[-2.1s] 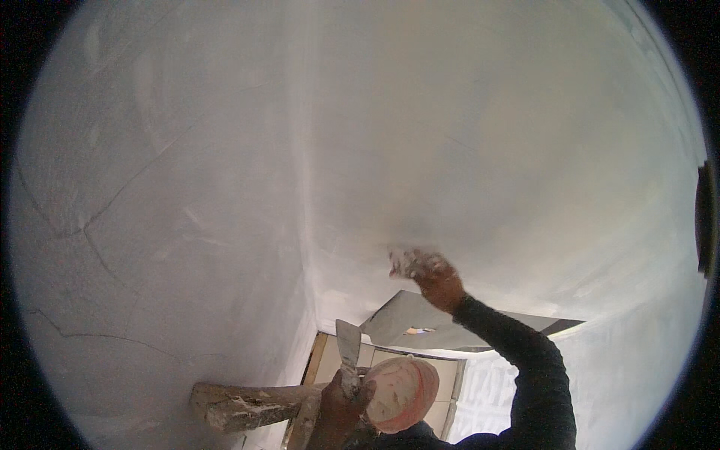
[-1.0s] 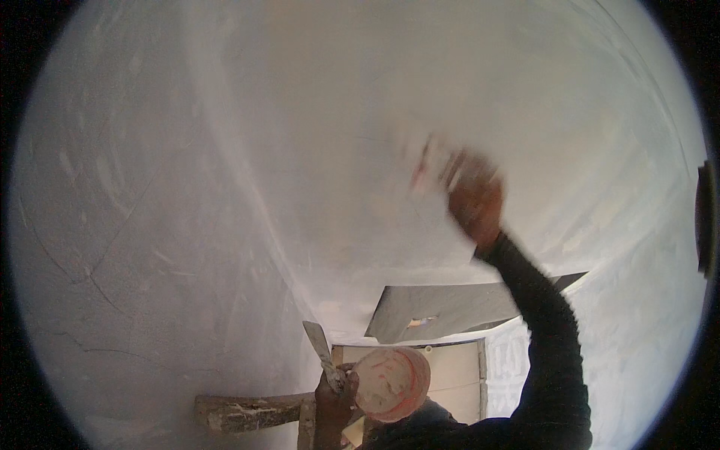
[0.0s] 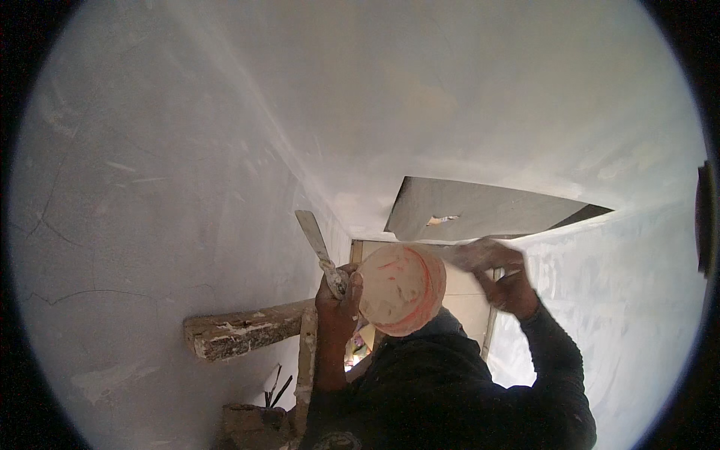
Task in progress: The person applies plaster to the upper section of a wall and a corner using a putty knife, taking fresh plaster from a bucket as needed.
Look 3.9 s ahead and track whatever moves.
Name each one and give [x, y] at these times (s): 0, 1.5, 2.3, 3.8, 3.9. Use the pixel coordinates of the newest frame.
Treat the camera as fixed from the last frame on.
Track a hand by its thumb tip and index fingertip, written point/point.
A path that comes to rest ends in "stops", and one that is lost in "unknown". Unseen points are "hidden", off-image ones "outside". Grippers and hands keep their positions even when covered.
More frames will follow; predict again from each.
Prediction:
wide flat plaster scraper: [459, 255] [440, 110] [469, 156] hidden hidden
right hand: [468, 271]/[462, 260] [451, 126]/[442, 111] [476, 174]/[465, 161] outside unknown

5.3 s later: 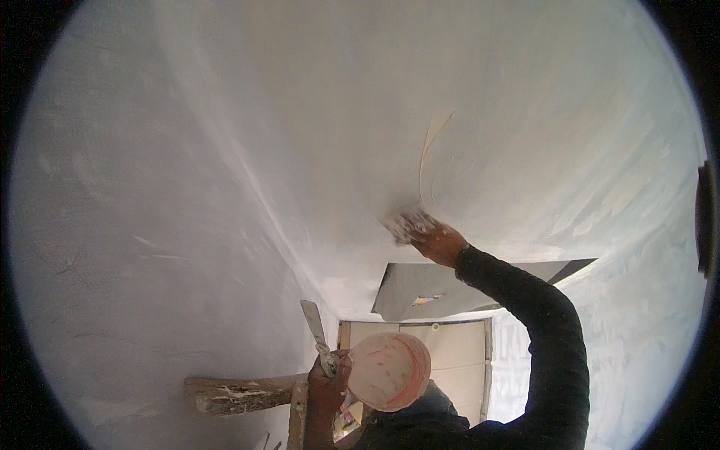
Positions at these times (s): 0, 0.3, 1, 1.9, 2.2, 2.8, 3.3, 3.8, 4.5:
small red plaster bucket: [389, 371] [389, 369] [389, 371] [384, 370] [380, 377] [373, 375] [340, 394] [295, 408] [296, 412]
narrow putty knife with handle: [319, 336] [317, 332] [314, 336] [309, 333] [307, 342] [308, 354] [262, 374] [168, 396] [163, 405]
wide flat plaster scraper: [406, 226] [463, 242] [425, 188] [549, 35] [462, 227] [491, 279] [399, 304] [325, 278] [324, 284]
left hand: [348, 360]/[344, 356] [347, 358]/[344, 354] [345, 361]/[342, 356] [341, 360]/[337, 354] [337, 364]/[333, 360] [337, 366]/[330, 356] [290, 384]/[280, 369] [221, 417]/[214, 408] [218, 429]/[208, 419]
right hand: [419, 240]/[407, 228] [467, 257]/[458, 243] [446, 205]/[432, 189] [534, 45]/[530, 21] [472, 244]/[461, 230] [491, 290]/[493, 281] [407, 309]/[405, 301] [329, 279]/[325, 271] [325, 283]/[321, 275]

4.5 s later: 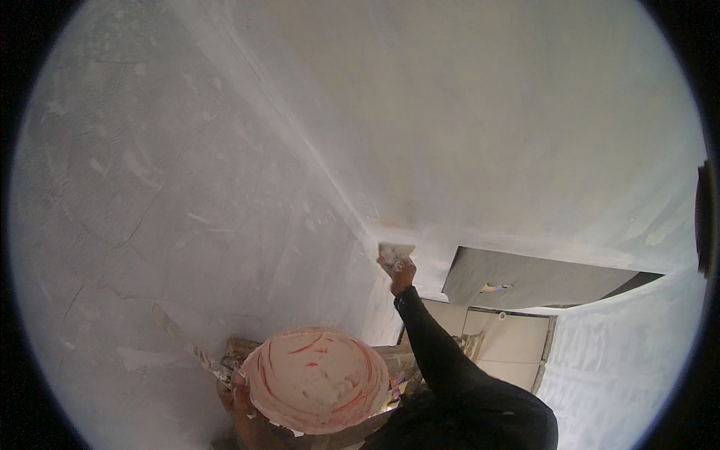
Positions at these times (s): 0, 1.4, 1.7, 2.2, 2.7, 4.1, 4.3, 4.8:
small red plaster bucket: [316, 379] [325, 367] [318, 373] [322, 368] [326, 365] [323, 359] stops
narrow putty knife with handle: [191, 345] [218, 336] [217, 352] [216, 340] [222, 328] [218, 329] stops
wide flat plaster scraper: [395, 254] [422, 172] [397, 252] [344, 124] outside [641, 136] [443, 252] [484, 159]
left hand: [233, 376]/[231, 366] [256, 357]/[267, 349] [244, 365]/[253, 360] [248, 358]/[257, 351] [256, 353]/[263, 346] [252, 349]/[256, 340] [250, 348]/[255, 341] [249, 350]/[252, 348]
right hand: [396, 253]/[394, 245] [428, 206]/[422, 180] [397, 251]/[393, 244] [343, 128]/[344, 118] [480, 20]/outside [644, 176]/[646, 119] [469, 259]/[457, 247] [511, 173]/[489, 158]

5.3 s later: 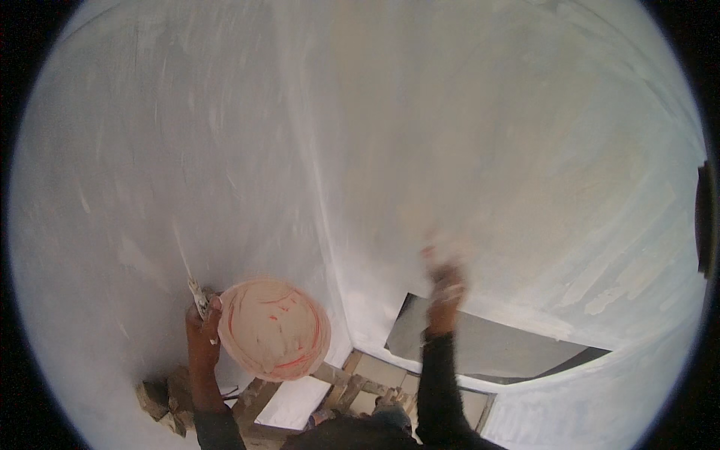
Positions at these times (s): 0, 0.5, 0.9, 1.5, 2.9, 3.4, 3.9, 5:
small red plaster bucket: [274, 330] [275, 327] [277, 326] [278, 325] [287, 325] [296, 324] [276, 332] [270, 363]
narrow putty knife with handle: [190, 278] [192, 274] [193, 272] [198, 277] [201, 272] [191, 279] [171, 336] [177, 329]
wide flat plaster scraper: [444, 255] [406, 219] [558, 145] [617, 240] [445, 283] [402, 294] [337, 338] [322, 344]
left hand: [217, 299]/[218, 302] [217, 300]/[220, 305] [217, 296]/[222, 303] [221, 302]/[222, 298] [226, 301]/[227, 299] [239, 314]/[238, 316] [219, 346]/[221, 336] [232, 351]/[218, 341]
right hand: [458, 274]/[452, 248] [417, 227]/[407, 216] [558, 159]/[555, 139] [614, 252]/[618, 244] [444, 295]/[445, 279] [405, 317]/[400, 305] [359, 353]/[348, 338] [344, 356]/[334, 344]

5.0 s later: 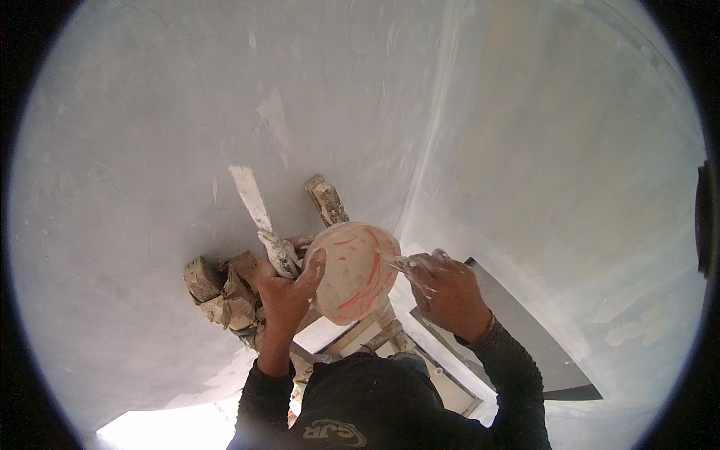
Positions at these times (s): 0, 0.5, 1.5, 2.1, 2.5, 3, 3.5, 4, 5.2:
small red plaster bucket: [352, 272] [348, 263] [342, 270] [361, 263] [361, 261] [343, 280] [338, 291] [330, 285] [331, 293]
narrow putty knife with handle: [263, 225] [253, 235] [239, 276] [279, 250] [284, 232] [255, 227] [249, 241] [235, 251] [274, 237]
wide flat plaster scraper: [403, 264] [390, 296] [371, 294] [393, 231] [374, 208] [367, 228] [367, 243] [361, 262] [347, 320]
left hand: [319, 255]/[303, 244] [317, 244]/[302, 237] [302, 267]/[286, 262] [323, 266]/[313, 254] [320, 260]/[312, 247] [281, 252]/[297, 240] [299, 276]/[325, 258] [303, 276]/[328, 255] [303, 293]/[327, 261]
right hand: [419, 279]/[414, 265] [395, 299]/[396, 285] [384, 301]/[382, 286] [397, 243]/[401, 223] [373, 231]/[370, 207] [367, 241]/[371, 217] [380, 248]/[383, 236] [365, 277]/[370, 252] [370, 310]/[351, 308]

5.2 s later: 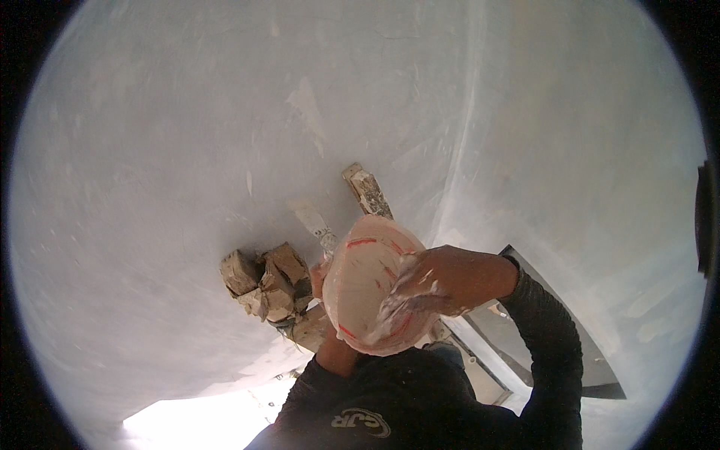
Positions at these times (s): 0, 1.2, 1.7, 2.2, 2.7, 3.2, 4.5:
small red plaster bucket: [376, 286] [377, 291] [381, 290] [368, 293] [375, 268] [362, 267] [343, 248]
narrow putty knife with handle: [318, 228] [300, 231] [293, 243] [285, 255] [285, 272] [315, 268] [314, 275]
wide flat plaster scraper: [391, 315] [418, 295] [404, 325] [422, 311] [432, 282] [412, 273] [393, 265]
left hand: [348, 286]/[372, 253] [337, 284]/[361, 237] [342, 309]/[359, 271] [350, 280]/[361, 258] [338, 277]/[342, 265] [335, 284]/[326, 278] [319, 271]/[301, 257]
right hand: [416, 305]/[397, 302] [441, 308]/[430, 294] [417, 332]/[403, 307] [444, 303]/[428, 289] [446, 286]/[439, 267] [424, 284]/[422, 262] [404, 275]/[406, 254]

